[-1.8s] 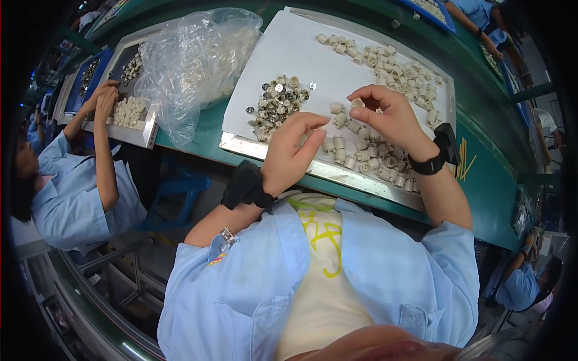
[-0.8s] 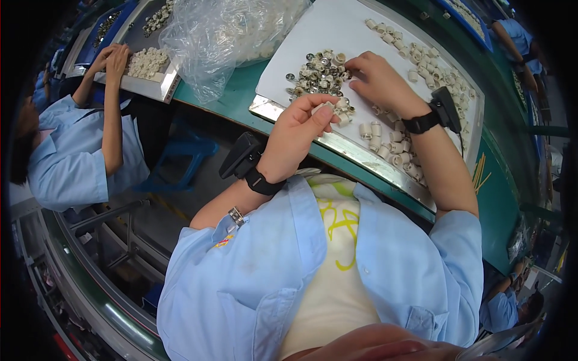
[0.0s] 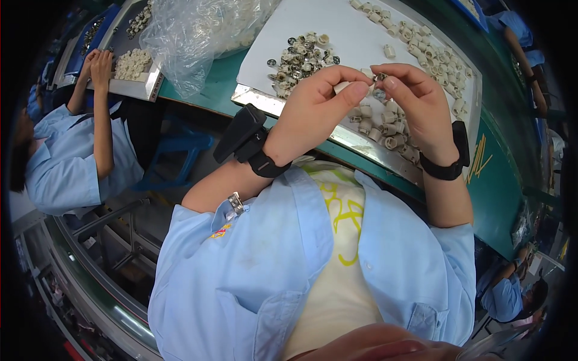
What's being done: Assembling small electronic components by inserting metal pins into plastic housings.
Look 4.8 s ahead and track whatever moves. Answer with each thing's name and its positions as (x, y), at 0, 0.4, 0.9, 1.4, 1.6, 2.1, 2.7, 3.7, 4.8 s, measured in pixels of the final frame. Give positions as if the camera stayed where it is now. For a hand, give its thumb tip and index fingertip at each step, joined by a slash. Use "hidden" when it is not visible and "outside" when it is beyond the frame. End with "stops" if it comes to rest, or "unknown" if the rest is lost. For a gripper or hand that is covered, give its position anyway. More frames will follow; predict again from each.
white cylindrical plastic housing: (343, 88) (318, 102) (305, 96) (328, 67) (326, 67) (317, 60) (311, 66) (324, 62) (322, 66)
small metal pin piece: (378, 78) (345, 39) stops
small round metal disc: (382, 77) (372, 63) (362, 50) (354, 41) stops
white insert with metal disc cap: hidden hidden (341, 47) (348, 58) (350, 56) (340, 65) (335, 64) (353, 52) (342, 61)
left hand: (360, 91)/(368, 84) (336, 101)/(343, 96) (323, 93)/(332, 91) (342, 65)/(333, 60) (344, 68)/(336, 60) (332, 62)/(323, 56) (328, 65)/(323, 62) (345, 64)/(341, 60) (337, 70)/(331, 61)
right hand: (387, 81)/(374, 70) (360, 46)/(357, 36) (347, 51)/(347, 42) (351, 67)/(350, 52) (350, 65)/(348, 52) (347, 71)/(346, 54) (344, 67)/(343, 56) (368, 48)/(357, 44) (344, 69)/(340, 59)

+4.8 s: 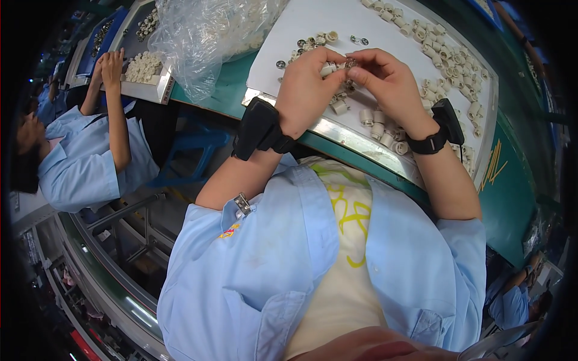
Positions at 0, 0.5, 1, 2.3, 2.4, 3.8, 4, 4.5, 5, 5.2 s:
white cylindrical plastic housing: (329, 69) (327, 69) (315, 61) hidden hidden hidden hidden hidden (367, 134) (371, 121)
white insert with metal disc cap: (350, 63) (347, 67) (364, 58) (404, 110) (403, 112) (396, 127) (395, 127) (394, 131) (406, 131) (404, 131)
left hand: (345, 73)/(338, 63) (346, 73)/(339, 62) (336, 58)/(326, 47) (388, 106)/(399, 125) (388, 107)/(398, 125) (383, 123)/(391, 126) (382, 125)/(389, 124) (383, 130)/(390, 130) (375, 118)/(383, 118) (372, 106)/(388, 113)
right hand: (351, 73)/(347, 61) (354, 68)/(348, 58) (373, 48)/(364, 44) (396, 134)/(401, 114) (396, 134)/(400, 116) (399, 137)/(405, 120) (405, 139)/(409, 124) (400, 143)/(402, 121) (405, 143)/(409, 124) (404, 143)/(408, 124)

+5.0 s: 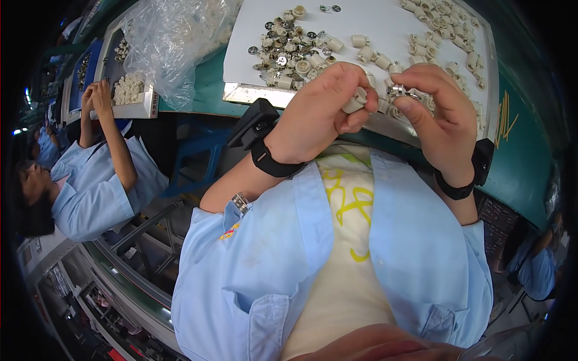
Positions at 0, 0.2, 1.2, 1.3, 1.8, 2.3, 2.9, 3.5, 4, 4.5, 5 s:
white cylindrical plastic housing: (354, 101) (357, 87) (362, 102) (364, 104) (367, 104) (369, 104) (372, 117) (365, 101) (369, 98) (384, 120) (390, 130)
white insert with metal disc cap: (396, 90) (395, 90) (377, 106) (377, 107) (378, 106) (380, 106) (377, 118) (375, 104) (377, 88) (390, 108) (396, 116)
left hand: (358, 83)/(369, 81) (353, 70)/(374, 75) (358, 74)/(368, 95) (360, 75)/(366, 97) (366, 79)/(362, 96) (367, 80)/(360, 95) (372, 99)/(362, 108) (356, 75)/(362, 91) (358, 82)/(354, 88) (370, 96)/(373, 110) (379, 104)/(387, 117)
right hand: (398, 103)/(397, 81) (398, 103)/(397, 82) (383, 118)/(377, 93) (381, 120)/(379, 95) (384, 116)/(389, 96) (389, 130)/(387, 102) (382, 121)/(384, 103) (367, 122)/(369, 76) (375, 111)/(364, 71) (365, 127)/(380, 93) (365, 134)/(384, 100)

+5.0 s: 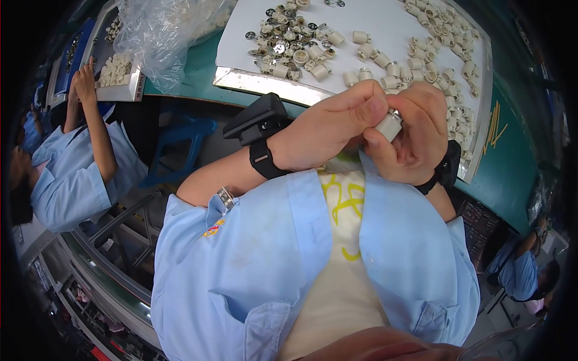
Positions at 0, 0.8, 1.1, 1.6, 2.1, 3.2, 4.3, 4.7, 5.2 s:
white cylindrical plastic housing: (388, 127) (352, 148) (351, 147) (352, 150) (352, 152) (381, 96) hidden hidden hidden
small metal pin piece: (328, 2) (328, 2) (328, 2) (328, 2) (328, 2) (328, 2) (328, 2) (328, 2) (342, 7)
white insert with metal disc cap: (395, 115) (350, 138) (350, 139) (352, 142) (353, 144) (392, 91) hidden hidden hidden
left hand: (380, 101)/(385, 115) (346, 140)/(355, 151) (346, 143)/(356, 150) (348, 146)/(354, 148) (349, 148)/(354, 151) (370, 112)/(374, 67) (337, 80)/(336, 63) (333, 72)/(333, 58) (334, 69)/(333, 60)
right hand: (361, 129)/(386, 97) (351, 164)/(354, 136) (356, 157)/(356, 138) (348, 157)/(358, 150) (347, 157)/(359, 151) (385, 107)/(386, 72) outside (340, 18)/outside (349, 13)/(349, 10)

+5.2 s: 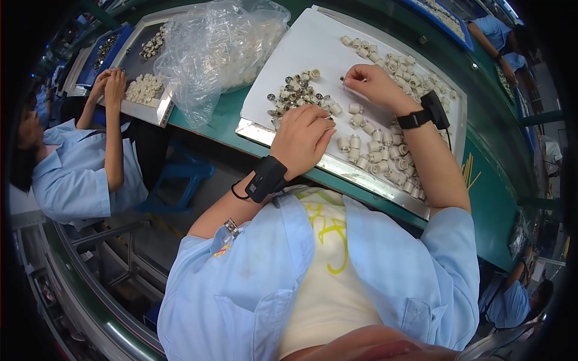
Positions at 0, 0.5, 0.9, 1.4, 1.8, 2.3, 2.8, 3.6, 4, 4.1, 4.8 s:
small metal pin piece: (342, 79) (325, 119) hidden hidden hidden hidden hidden hidden hidden hidden hidden
white cylindrical plastic housing: hidden hidden hidden hidden hidden (355, 93) (345, 97) (346, 129) (334, 128) (335, 129) (337, 139)
white insert with metal disc cap: hidden hidden hidden hidden hidden hidden (351, 120) (368, 132) (359, 130) (361, 133) (362, 142)
left hand: (330, 132)/(331, 125) (319, 124)/(319, 107) (175, 53)/(177, 51) (144, 57)/(146, 53) (279, 107)/(286, 101) (324, 118)/(326, 113) (330, 103)/(341, 94) (366, 139)/(369, 121) (357, 135)/(359, 125) (358, 136)/(359, 127) (360, 150)/(353, 142)
right hand: (347, 84)/(347, 81) (330, 117)/(331, 120) (340, 104)/(338, 107) (355, 96)/(355, 96) (330, 100)/(329, 91) (353, 96)/(353, 90) (355, 120)/(346, 111) (376, 141)/(377, 138) (377, 145)/(376, 128) (371, 148)/(368, 126) (371, 146)/(363, 138)

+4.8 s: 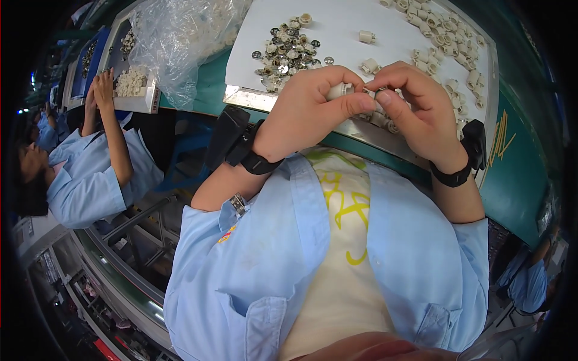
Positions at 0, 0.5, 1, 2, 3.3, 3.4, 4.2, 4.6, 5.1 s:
white cylindrical plastic housing: (340, 92) (337, 98) (335, 102) (338, 109) (356, 104) (356, 104) (360, 109) (358, 109) (360, 137)
white insert with metal disc cap: (372, 94) (372, 95) (374, 96) (382, 113) (381, 109) (380, 109) (381, 114) (378, 110) (375, 142)
left hand: (371, 105)/(362, 94) (364, 106)/(359, 96) (359, 107)/(360, 101) (369, 120)/(366, 115) (361, 114)/(364, 88) (361, 115)/(364, 89) (366, 123)/(366, 94) (365, 123)/(365, 94) (357, 157)/(361, 127)
right hand: (384, 99)/(373, 88) (385, 104)/(369, 85) (383, 109)/(375, 91) (389, 118)/(374, 98) (391, 118)/(386, 98) (390, 118)/(386, 98) (391, 120)/(387, 100) (389, 125)/(385, 108) (383, 147)/(387, 125)

